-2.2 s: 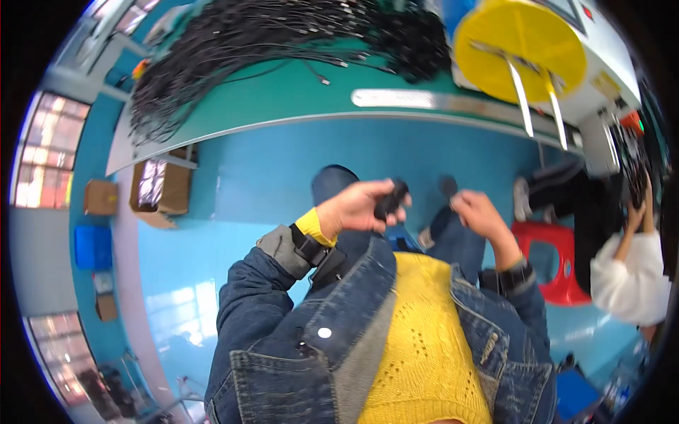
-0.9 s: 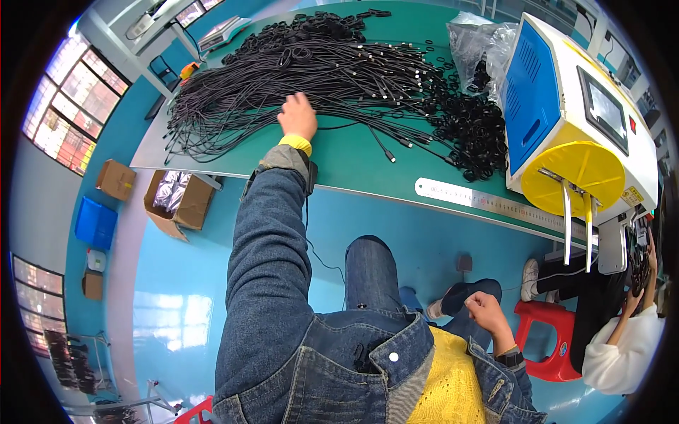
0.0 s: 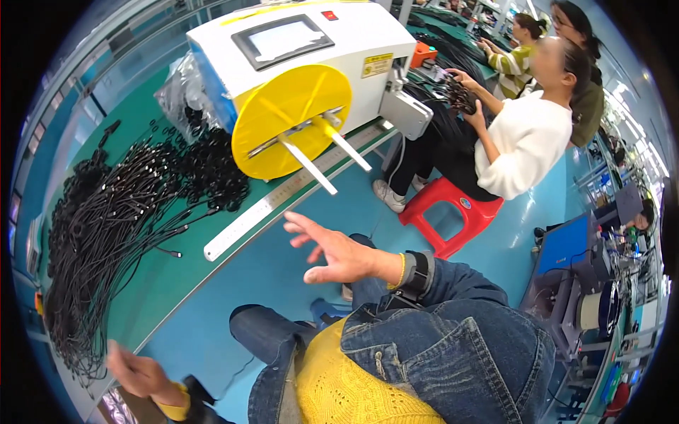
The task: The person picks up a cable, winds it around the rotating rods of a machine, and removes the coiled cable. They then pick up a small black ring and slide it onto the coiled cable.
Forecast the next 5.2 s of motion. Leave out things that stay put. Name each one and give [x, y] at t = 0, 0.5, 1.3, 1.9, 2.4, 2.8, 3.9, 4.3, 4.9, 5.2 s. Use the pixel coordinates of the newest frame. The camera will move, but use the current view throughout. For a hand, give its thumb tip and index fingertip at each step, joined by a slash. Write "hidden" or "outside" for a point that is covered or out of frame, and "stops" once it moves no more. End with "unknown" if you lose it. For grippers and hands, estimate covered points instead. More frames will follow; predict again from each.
black cable: [110, 346] [212, 334] [256, 301] [300, 158] [278, 147] [277, 153] [305, 153] [317, 155] [332, 146] [314, 156]
left hand: [117, 350]/[108, 343] [205, 342]/[195, 329] [344, 270]/[340, 231] [299, 167]/[297, 163] [278, 154]/[276, 150] [272, 160]/[267, 151] [291, 180]/[285, 165] [298, 189]/[292, 173] [338, 175]/[330, 153] [299, 178]/[279, 138]
right hand: [301, 278]/[289, 224] [337, 328]/[328, 325] [370, 249]/[371, 243] [361, 153]/[361, 134] [322, 132]/[327, 131] [348, 182]/[350, 181] [380, 239]/[379, 244] [375, 240]/[374, 245] [360, 189]/[360, 188] [332, 173]/[343, 122]

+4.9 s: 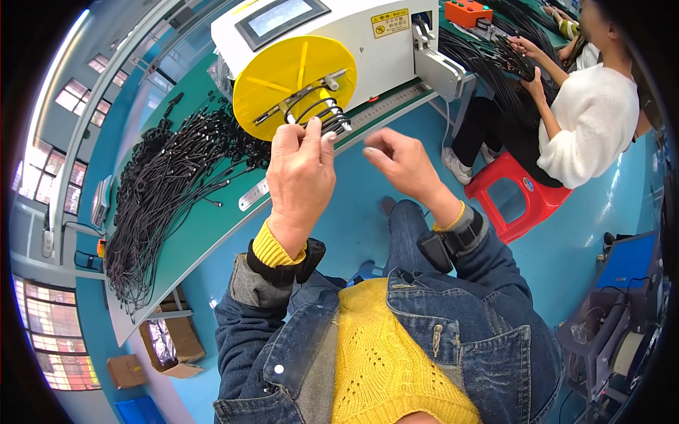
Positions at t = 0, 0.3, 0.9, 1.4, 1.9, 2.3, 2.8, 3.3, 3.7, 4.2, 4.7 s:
black cable: [316, 112] [312, 122] [322, 124] [329, 124] [352, 193] [339, 241] [339, 245] [344, 254] [340, 252] [335, 248] [341, 255]
left hand: [325, 140]/[314, 119] [294, 143]/[273, 109] [306, 141]/[295, 111] [323, 138]/[313, 125] [349, 204]/[340, 190] [331, 231]/[322, 212] [357, 261]/[349, 236] [367, 260]/[361, 255] [358, 264]/[352, 267] [343, 240]/[352, 260] [348, 237]/[357, 260]
right hand: [368, 154]/[371, 153] [334, 137]/[346, 87] [329, 146]/[330, 91] [332, 130]/[340, 111] [357, 193]/[363, 180] [349, 230]/[349, 217] [348, 243]/[349, 229] [350, 251]/[352, 236] [342, 252]/[339, 239] [341, 243]/[337, 234] [344, 247]/[341, 240]

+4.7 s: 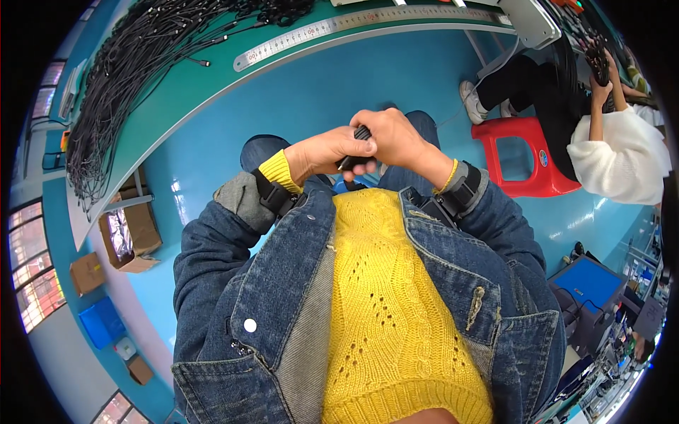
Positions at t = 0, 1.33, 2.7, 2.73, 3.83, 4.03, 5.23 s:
black cable: [358, 147] [357, 135] [364, 121] [364, 121] [277, 124] [257, 87] [256, 20]
small black ring: hidden hidden hidden hidden [289, 21] [299, 20] [334, 25]
left hand: [379, 128]/[377, 158] [365, 146]/[370, 147] [359, 123]/[354, 121] [360, 127]/[354, 123] [301, 120]/[299, 125] [283, 83]/[280, 90] [286, 21]/[284, 20]
right hand: [361, 138]/[358, 129] [377, 133]/[370, 127] [378, 122]/[377, 111] [377, 122]/[376, 111] [295, 27]/[294, 16] [295, 18]/[300, 14] [332, 25]/[332, 31]

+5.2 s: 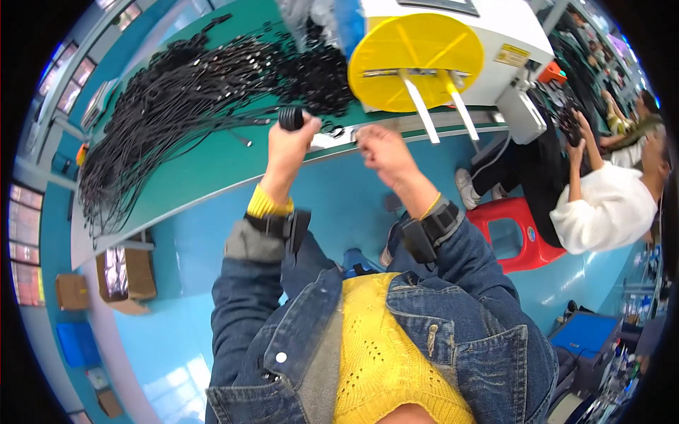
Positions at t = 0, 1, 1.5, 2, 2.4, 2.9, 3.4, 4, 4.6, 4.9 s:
black cable: [291, 120] [361, 212] [356, 216] [368, 220] [363, 229] [371, 220] [353, 232] [336, 243] hidden hidden
black cable: hidden hidden hidden hidden hidden hidden hidden hidden [207, 136] [171, 146]
small black ring: [355, 136] [379, 203] [371, 214] hidden hidden hidden hidden hidden hidden hidden
left hand: [316, 126]/[314, 124] [381, 230]/[373, 226] [380, 237]/[373, 217] [381, 236]/[380, 228] [347, 197]/[377, 219] [357, 206]/[380, 211] [386, 242]/[380, 227] [341, 257]/[329, 261] [206, 145]/[206, 131] [192, 127]/[189, 125]
right hand: [354, 136]/[354, 141] [388, 217]/[373, 192] [379, 216]/[375, 209] [354, 212]/[371, 208] [351, 192]/[371, 210] [362, 187]/[372, 205] [351, 220]/[368, 218] [350, 222]/[358, 221] [379, 233]/[385, 236] [380, 236]/[385, 237]

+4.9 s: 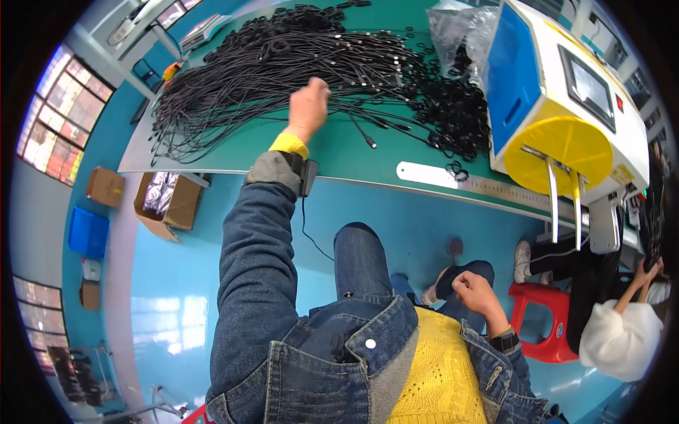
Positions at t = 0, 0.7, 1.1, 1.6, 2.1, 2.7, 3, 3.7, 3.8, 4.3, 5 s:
black cable: [301, 102] [475, 246] [552, 186] [540, 165] [549, 164] [557, 193] [564, 201] [565, 203] [565, 201] [562, 215] [566, 239]
left hand: [331, 95]/[328, 91] [462, 245]/[473, 238] [545, 196]/[548, 188] [536, 174]/[538, 164] [540, 172]/[547, 159] [528, 206]/[535, 190] [534, 216]/[547, 198] [556, 217]/[569, 180] [551, 213]/[564, 171] [559, 227]/[565, 197] [558, 250]/[556, 240]
right hand: [456, 285]/[458, 287] [530, 279]/[546, 266] [574, 222]/[583, 217] [560, 207]/[562, 205] [513, 302]/[511, 301] [501, 290]/[498, 289] [500, 286]/[497, 286] [553, 225]/[574, 209] [553, 222]/[581, 194] [543, 220]/[571, 199] [556, 236]/[565, 234]

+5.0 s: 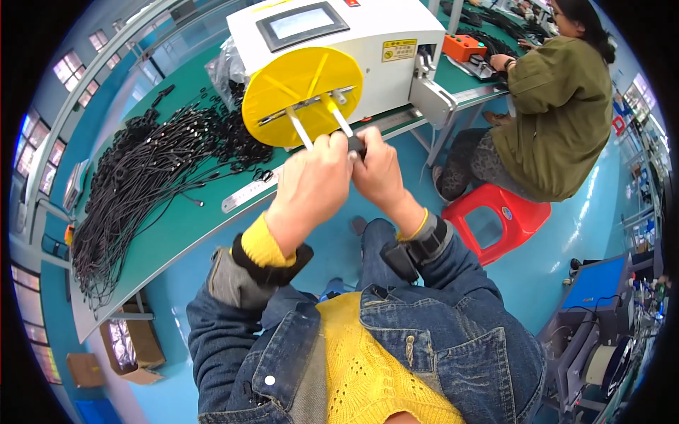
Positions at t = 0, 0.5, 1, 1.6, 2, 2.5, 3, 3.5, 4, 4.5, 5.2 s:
black cable: [355, 146] [343, 251] [336, 254] [328, 263] [323, 264] [300, 264] [239, 191] [256, 163] [234, 183] [251, 214] [241, 191]
small black ring: hidden hidden hidden hidden hidden hidden [264, 174] [270, 163] [268, 176] [280, 212] [261, 180]
left hand: [348, 162]/[337, 157] [343, 245]/[333, 232] [348, 249]/[350, 256] [339, 253]/[340, 269] [333, 267]/[334, 275] [314, 275]/[311, 279] [252, 192]/[250, 196] [260, 174]/[254, 165] [256, 184]/[254, 181] [268, 209]/[266, 205] [263, 188]/[255, 184]
right hand: [350, 152]/[359, 143] [347, 238]/[349, 230] [341, 249]/[342, 237] [331, 256]/[329, 250] [327, 259]/[322, 255] [300, 258]/[294, 251] [266, 173]/[266, 167] [268, 162]/[269, 161] [275, 174]/[271, 180] [286, 211]/[279, 212] [265, 182]/[261, 183]

